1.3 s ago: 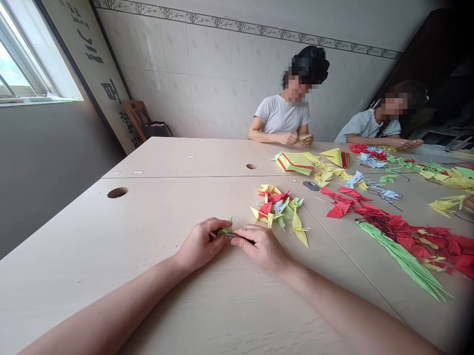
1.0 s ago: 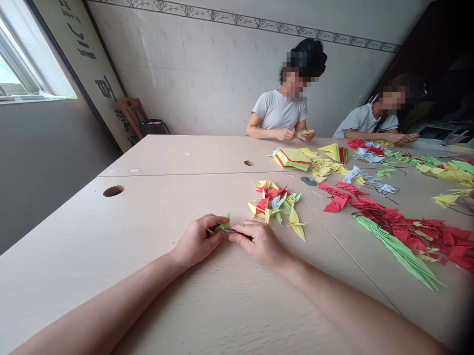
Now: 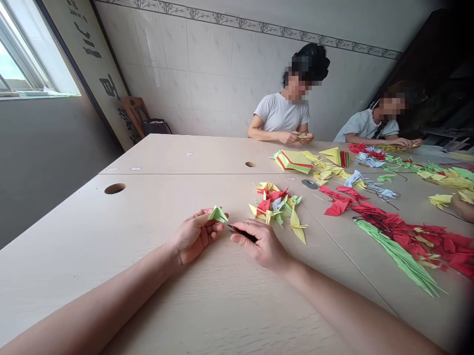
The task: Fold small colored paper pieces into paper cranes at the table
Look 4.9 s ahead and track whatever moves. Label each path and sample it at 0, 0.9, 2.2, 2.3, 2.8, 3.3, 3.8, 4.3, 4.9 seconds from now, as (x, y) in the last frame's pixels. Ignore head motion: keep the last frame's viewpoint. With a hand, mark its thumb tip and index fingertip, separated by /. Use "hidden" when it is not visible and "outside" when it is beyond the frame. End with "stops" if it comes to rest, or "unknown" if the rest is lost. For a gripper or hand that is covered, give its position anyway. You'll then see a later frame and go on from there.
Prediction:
large green paper crane: (218, 215) (225, 223) (218, 215) (218, 216) (222, 219) (224, 222) (218, 218) (183, 197) (119, 216)
left hand: (216, 214)/(217, 213) (222, 215)/(221, 222) (217, 211)/(215, 205) (220, 217)/(220, 208) (218, 225)/(229, 217) (220, 228)/(232, 219) (217, 223)/(225, 220) (185, 196)/(187, 197) (128, 216)/(127, 218)

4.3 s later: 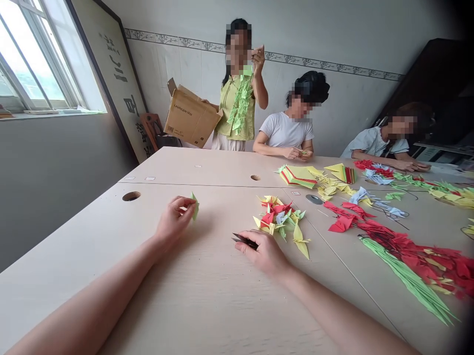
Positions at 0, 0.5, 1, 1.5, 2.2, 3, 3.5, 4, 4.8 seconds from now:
black thread snips: (245, 241) (244, 243) (240, 247) (240, 246) (250, 238) (260, 229) (255, 227) (256, 228) (262, 223)
large green paper crane: (194, 206) (136, 221) (140, 223) stops
yellow paper crane: hidden hidden hidden hidden (239, 210) (250, 226) (229, 208) (178, 224) (132, 220)
red paper crane: hidden hidden hidden hidden (233, 219) (246, 219) stops
left hand: (195, 205)/(196, 206) (144, 222)/(142, 224) (210, 216)/(215, 212) (263, 225)/(267, 227) (233, 213)/(231, 213) (247, 230)/(249, 229) (228, 211)/(227, 212) (175, 228)/(175, 230) (243, 238)/(254, 225)
right hand: (237, 244)/(236, 246) (236, 247)/(235, 245) (234, 251)/(233, 248) (233, 250)/(231, 244) (241, 238)/(237, 234) (250, 227)/(249, 232) (247, 229)/(244, 230) (248, 228)/(246, 231) (254, 223)/(252, 226)

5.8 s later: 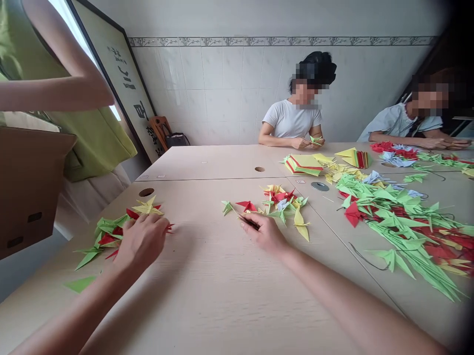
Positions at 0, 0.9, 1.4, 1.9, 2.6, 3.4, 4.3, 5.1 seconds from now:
black thread snips: (250, 223) (248, 226) (245, 228) (248, 224) (246, 226) hidden (266, 207) (254, 220)
red paper crane: (167, 227) (229, 218) (231, 221) (226, 218) (229, 221) (229, 220) (254, 208) hidden
left hand: (168, 227)/(168, 234) (229, 218)/(228, 212) (234, 223)/(231, 213) (228, 215)/(227, 215) (230, 218)/(228, 218) (230, 218)/(229, 218) (239, 235)/(239, 228) (173, 230)/(178, 227)

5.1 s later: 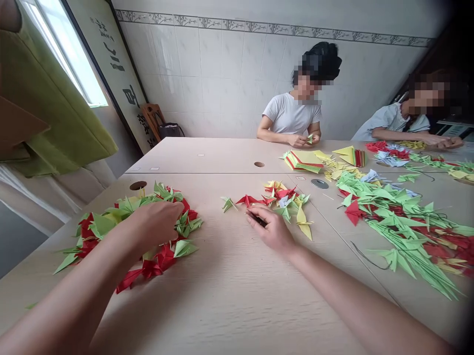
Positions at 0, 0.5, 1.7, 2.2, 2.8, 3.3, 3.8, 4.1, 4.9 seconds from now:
black thread snips: (257, 218) (250, 224) (246, 232) (245, 231) (250, 226) (248, 227) (252, 226) (250, 230) (253, 227)
pale green paper crane: hidden hidden (231, 228) (232, 228) (226, 212) (229, 216) (238, 227) (237, 228) hidden
right hand: (249, 218)/(245, 215) (243, 226)/(240, 224) (239, 231)/(234, 231) (239, 232)/(233, 230) (242, 226)/(236, 221) (240, 228)/(233, 229) (241, 227)/(241, 223) (240, 231)/(241, 230) (245, 227)/(241, 223)

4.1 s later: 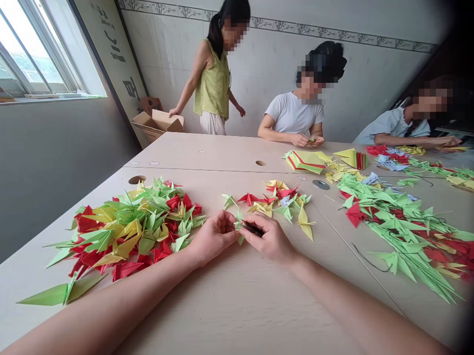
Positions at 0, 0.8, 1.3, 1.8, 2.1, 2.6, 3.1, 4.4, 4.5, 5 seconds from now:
black thread snips: (253, 229) (255, 225) (251, 227) (251, 228) (248, 229) (253, 222) (252, 226) (269, 211) (284, 200) (259, 219)
red paper crane: hidden (171, 200) (205, 205) (228, 218) (229, 216) (230, 220) (233, 214) (254, 208) hidden hidden
left hand: (243, 231)/(236, 224) (192, 217)/(197, 220) (203, 205)/(208, 210) (232, 224)/(237, 228) (232, 225)/(238, 227) (237, 213)/(234, 216) (230, 213)/(233, 211) (238, 217)/(234, 213) (233, 218)/(232, 210) (230, 217)/(232, 218)
right hand: (242, 229)/(243, 228) (247, 225)/(243, 221) (243, 228)/(238, 225) (243, 228)/(235, 221) (241, 230)/(231, 227) (245, 223)/(237, 216) (245, 226)/(237, 220) (261, 207)/(260, 211) (275, 197)/(272, 198) (249, 220)/(247, 211)

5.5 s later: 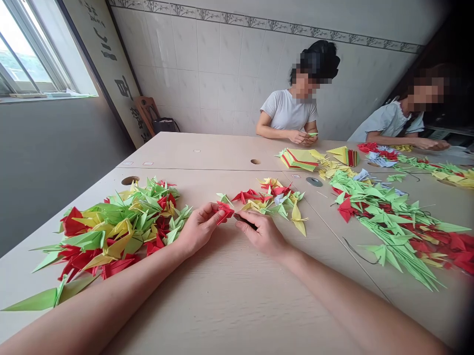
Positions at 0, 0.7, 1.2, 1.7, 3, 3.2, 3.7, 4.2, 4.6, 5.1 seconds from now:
black thread snips: (246, 221) (246, 222) (245, 222) (245, 223) (244, 226) (245, 230) (250, 221) (259, 210) (247, 222) (246, 222)
small green paper crane: (224, 198) (224, 198) (224, 198) (224, 198) (224, 198) (224, 198) (224, 198) (231, 211) (226, 213) (229, 216)
red paper crane: (224, 211) (226, 212) (225, 213) (226, 212) (227, 221) (231, 227) hidden hidden hidden hidden
left hand: (229, 211)/(229, 214) (230, 213)/(232, 215) (229, 212)/(230, 215) (229, 213)/(229, 215) (228, 225)/(230, 225) (230, 229)/(231, 224) (225, 225)/(228, 209) (225, 214)/(228, 213) (225, 211)/(225, 207) (228, 215)/(230, 212)
right hand: (238, 221)/(231, 221) (239, 222)/(230, 221) (238, 223)/(231, 223) (238, 223)/(230, 223) (236, 228)/(231, 221) (238, 227)/(234, 223) (243, 220)/(239, 215) (249, 210)/(245, 209) (239, 223)/(233, 216) (239, 222)/(232, 221)

